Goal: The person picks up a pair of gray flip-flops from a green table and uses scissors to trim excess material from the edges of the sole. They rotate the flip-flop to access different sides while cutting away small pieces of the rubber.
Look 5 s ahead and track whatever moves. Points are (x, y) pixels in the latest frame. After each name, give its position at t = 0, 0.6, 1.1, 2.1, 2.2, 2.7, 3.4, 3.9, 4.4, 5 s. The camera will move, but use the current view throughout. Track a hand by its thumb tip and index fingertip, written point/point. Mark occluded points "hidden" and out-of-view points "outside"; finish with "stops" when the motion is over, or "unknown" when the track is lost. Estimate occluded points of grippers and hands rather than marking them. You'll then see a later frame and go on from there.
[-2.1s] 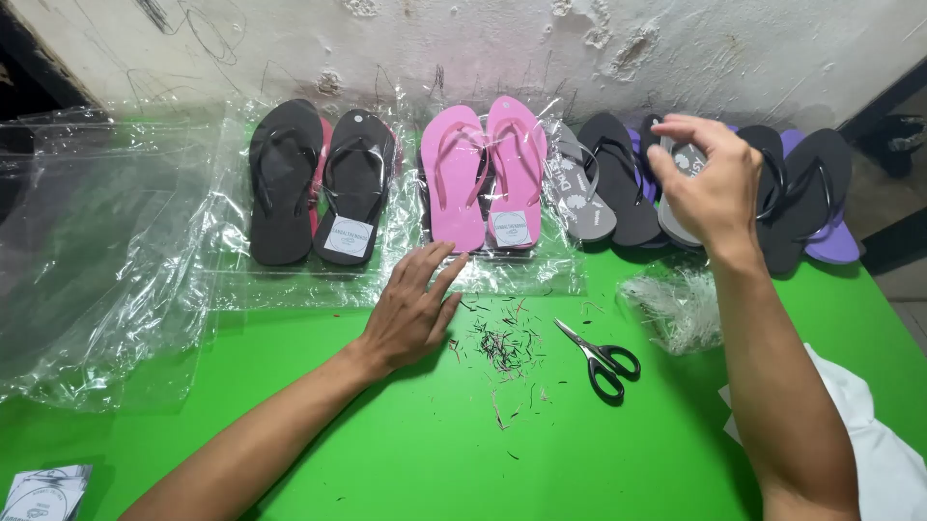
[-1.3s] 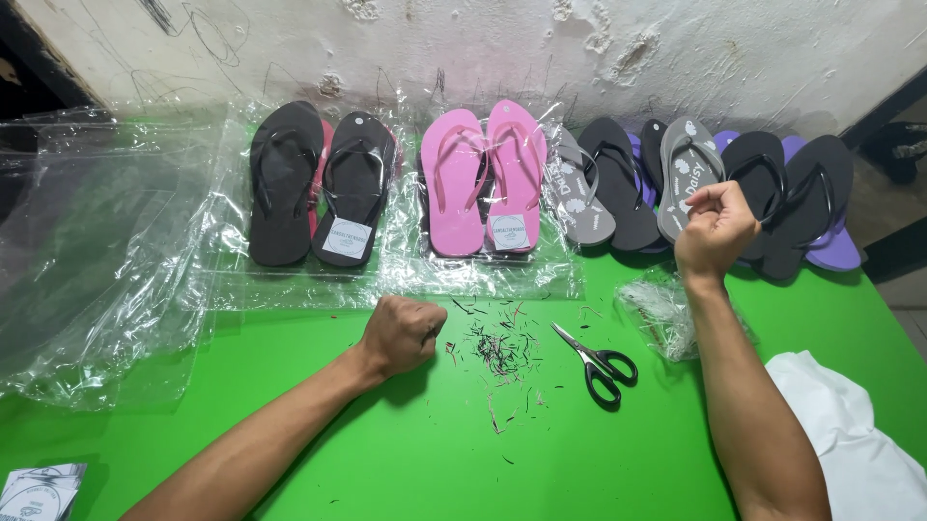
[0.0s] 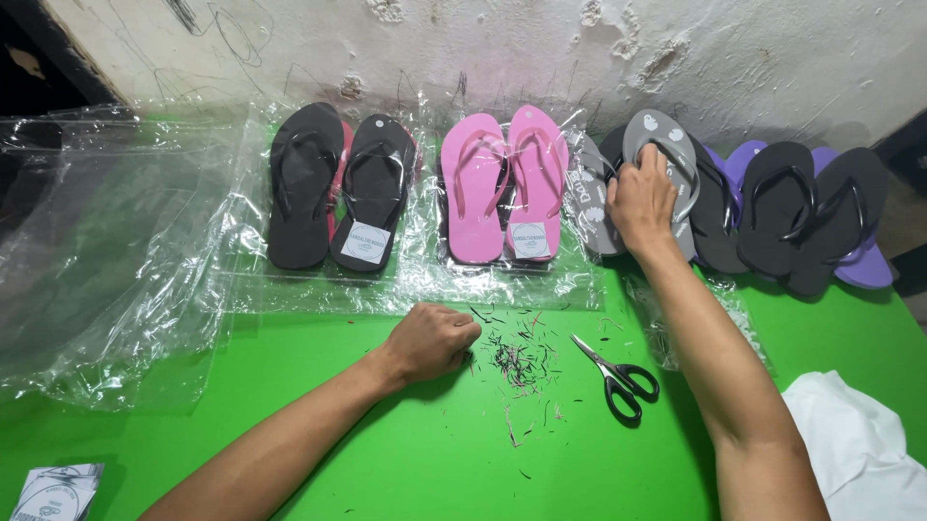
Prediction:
gray Daisy flip-flop: (591, 200) (616, 224) (486, 405) (456, 415) (457, 416) (457, 414) (455, 410) (456, 410) (453, 412) (452, 400)
gray Daisy flip-flop: (660, 181) (685, 212) (571, 393) (560, 420) (560, 423) (559, 423) (556, 423) (552, 427) (557, 434) (557, 434)
left hand: (460, 337)/(456, 344) (470, 297)/(476, 265) (438, 358)/(441, 340) (423, 360)/(427, 323) (424, 361)/(428, 325) (423, 361)/(428, 324) (424, 358)/(427, 325) (423, 362)/(428, 326) stops
right hand: (614, 185)/(626, 186) (651, 202)/(663, 199) (561, 414)/(545, 392) (528, 429)/(518, 385) (528, 425)/(517, 387) (544, 444)/(575, 467) (539, 443)/(570, 470) (551, 436)/(579, 466) (577, 414)/(605, 442) (599, 408)/(606, 432)

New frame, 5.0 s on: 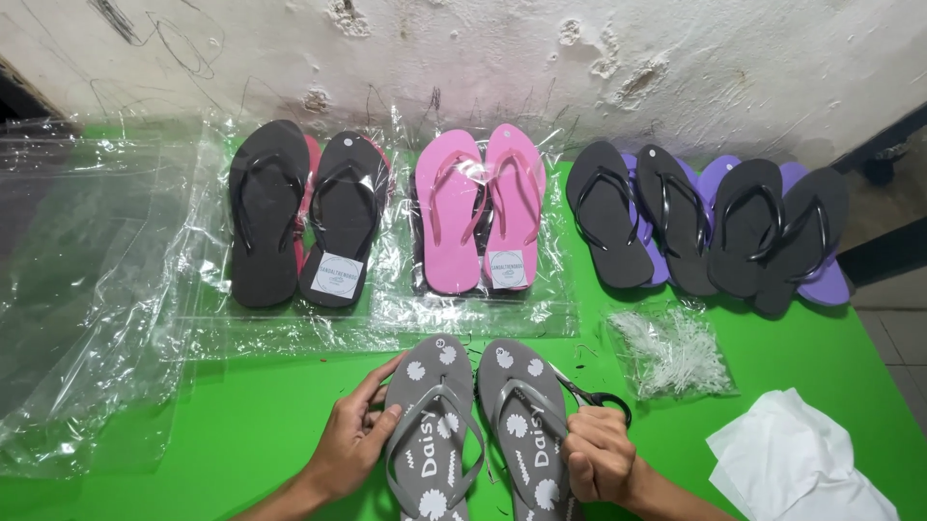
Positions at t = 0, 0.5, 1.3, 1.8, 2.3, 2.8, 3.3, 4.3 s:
gray Daisy flip-flop: (430, 444) (428, 436) (426, 458) (427, 455) (446, 481) (442, 480) (469, 489) (507, 480)
left hand: (401, 407)/(404, 355) (396, 414)/(401, 362) (397, 411)/(403, 362) (401, 397)/(409, 356) (433, 398)/(442, 400) (429, 399)/(444, 394) (465, 430)/(448, 356) (490, 415)/(541, 379)
right hand: (575, 457)/(582, 472) (574, 428)/(581, 455) (569, 431)/(589, 454) (536, 407)/(539, 400) (483, 464)/(500, 326) (482, 412)/(470, 336) (495, 371)/(470, 346) (548, 317)/(510, 310)

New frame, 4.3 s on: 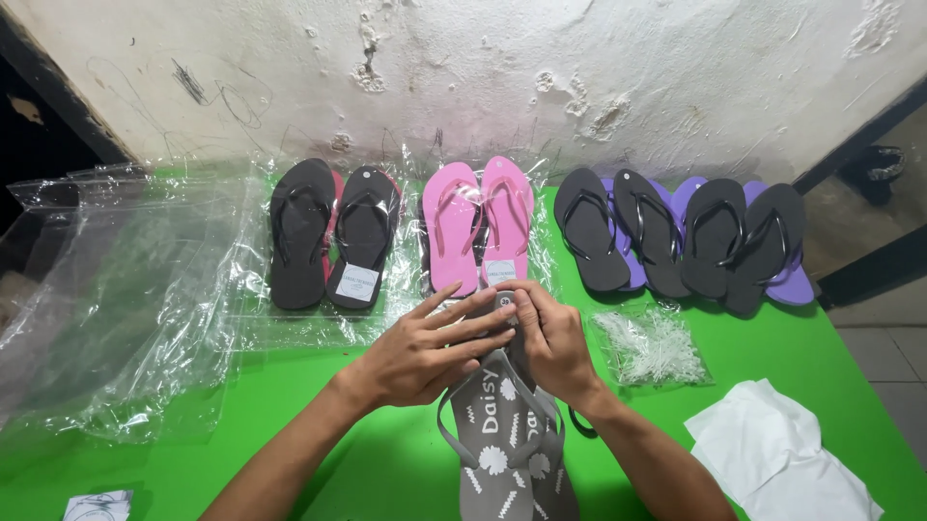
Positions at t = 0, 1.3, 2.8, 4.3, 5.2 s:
gray Daisy flip-flop: (492, 417) (461, 348) (461, 326) (467, 374) (441, 356)
left hand: (476, 361)/(516, 336) (435, 284)/(448, 277) (427, 292)/(423, 281) (426, 293)/(429, 236) (444, 303)/(430, 269)
right hand: (524, 295)/(495, 292) (501, 316)/(494, 249) (437, 379)/(507, 277) (484, 366)/(483, 313) (451, 375)/(446, 316)

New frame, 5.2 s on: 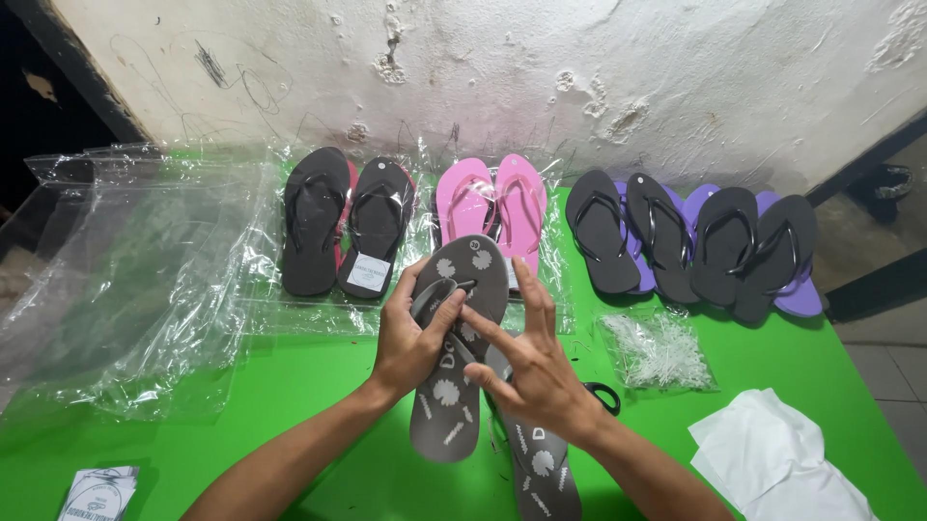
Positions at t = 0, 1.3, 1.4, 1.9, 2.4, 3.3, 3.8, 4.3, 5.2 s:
gray Daisy flip-flop: (455, 347) (424, 313) (421, 308) (420, 298) (431, 325) (457, 378) (440, 340) (438, 342) (489, 376)
left hand: (461, 294)/(446, 260) (413, 254)/(405, 236) (405, 252)/(397, 234) (406, 253)/(390, 239) (419, 261)/(412, 248) (479, 320)/(468, 272) (441, 282)/(416, 245) (442, 293)/(406, 247) (455, 315)/(491, 280)
right hand: (463, 367)/(460, 308) (446, 456)/(430, 359) (438, 421)/(427, 357) (427, 417)/(417, 353) (463, 410)/(447, 372) (512, 310)/(525, 269) (473, 368)/(445, 328) (466, 386)/(453, 352) (540, 288)/(530, 272)

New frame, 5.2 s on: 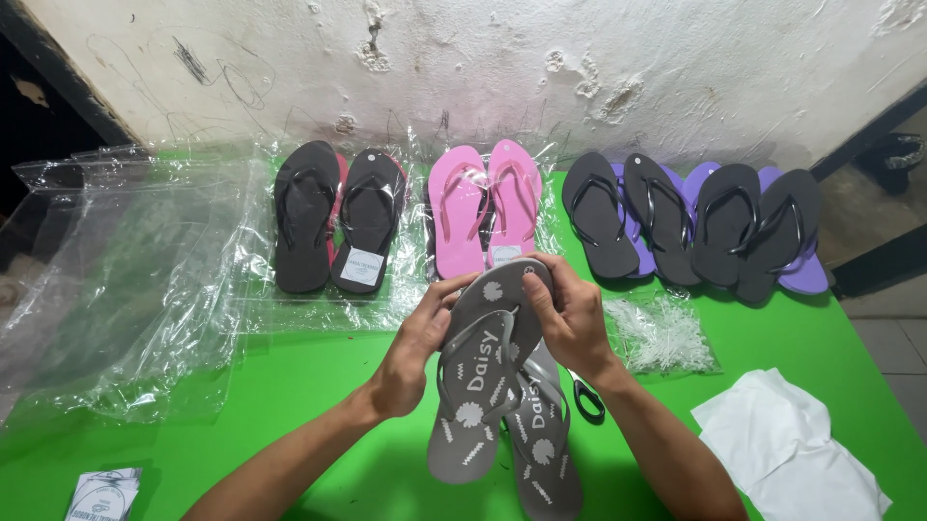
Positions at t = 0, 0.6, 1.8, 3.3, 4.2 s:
gray Daisy flip-flop: (481, 368) (470, 356) (559, 260) (350, 423) (340, 416)
gray Daisy flip-flop: (539, 426) (539, 426) (539, 426) (539, 426) (530, 408)
left hand: (443, 307)/(480, 270) (459, 300)/(429, 303) (496, 366)/(483, 365) (332, 422)/(306, 368) (501, 401)/(475, 411)
right hand: (531, 277)/(520, 260) (440, 400)/(508, 260) (583, 252)/(633, 204) (677, 426)/(679, 416) (560, 435)/(571, 426)

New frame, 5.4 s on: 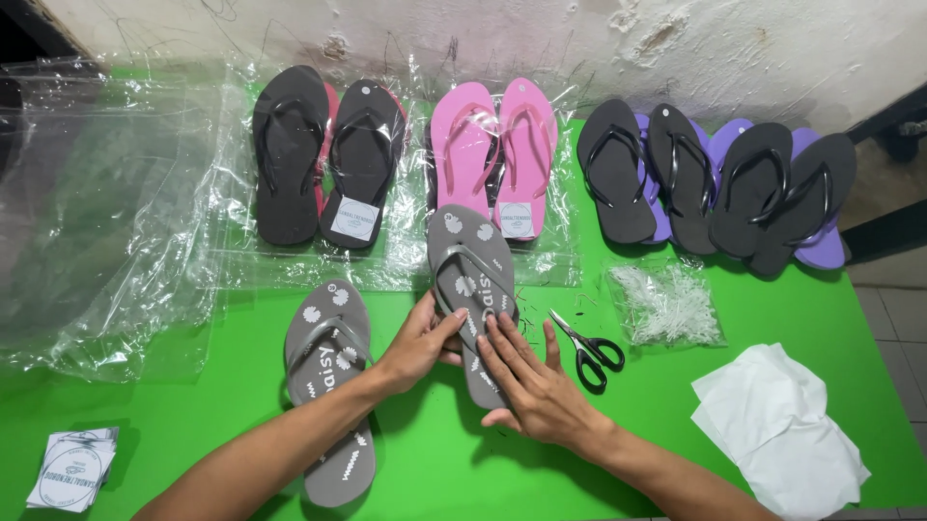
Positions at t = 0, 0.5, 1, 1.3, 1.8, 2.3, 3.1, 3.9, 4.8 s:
gray Daisy flip-flop: (477, 304) (481, 302) (481, 304) (481, 316) (489, 333) (503, 366) (503, 375) (499, 351) (524, 339)
left hand: (466, 313)/(468, 287) (466, 311)/(472, 295) (466, 311)/(471, 290) (462, 309)/(468, 278) (476, 327)/(490, 306) (490, 355)/(501, 332) (494, 368)/(509, 345) (503, 390)/(490, 327) (520, 415)/(531, 362)
right hand: (478, 427)/(482, 339) (480, 419)/(463, 416) (474, 431)/(458, 431) (534, 343)/(539, 309) (517, 423)/(483, 366) (575, 333)/(565, 265) (548, 333)/(546, 311) (476, 394)/(539, 303) (532, 334)/(559, 297)

